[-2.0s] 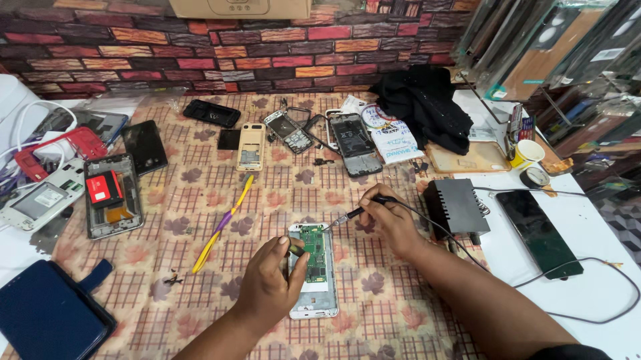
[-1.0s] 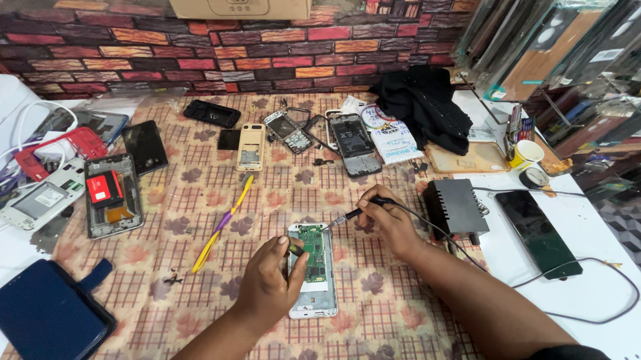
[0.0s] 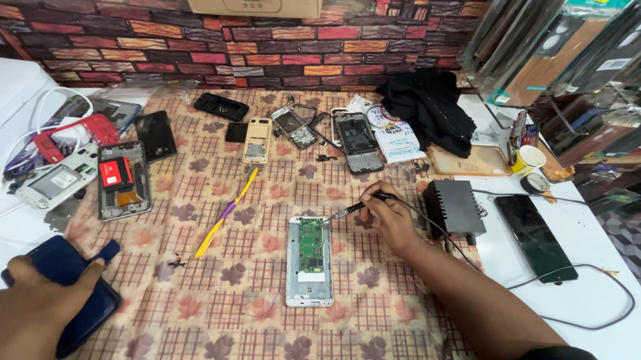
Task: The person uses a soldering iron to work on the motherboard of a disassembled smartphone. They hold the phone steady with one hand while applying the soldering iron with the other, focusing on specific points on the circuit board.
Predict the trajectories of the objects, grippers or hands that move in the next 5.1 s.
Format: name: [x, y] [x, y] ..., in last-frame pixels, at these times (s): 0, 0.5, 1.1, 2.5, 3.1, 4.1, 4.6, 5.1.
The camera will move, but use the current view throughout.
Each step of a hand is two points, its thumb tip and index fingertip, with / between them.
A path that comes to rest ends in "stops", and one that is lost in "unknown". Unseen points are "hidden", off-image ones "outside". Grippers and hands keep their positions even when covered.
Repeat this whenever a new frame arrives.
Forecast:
phone in navy blue flip case: [62, 293] [61, 284] [51, 281] [56, 267] [61, 273] [66, 270] stops
small yellow-green and black screwdriver: hidden hidden hidden hidden hidden [293, 229] [300, 241] [292, 234]
left hand: [79, 302]/[64, 272] [100, 254]/[31, 265] [74, 265]/[25, 267] [125, 271]/[93, 234] [77, 254]/[55, 227] [295, 237]/[286, 219] [306, 249]/[301, 235] [302, 245]/[286, 224]

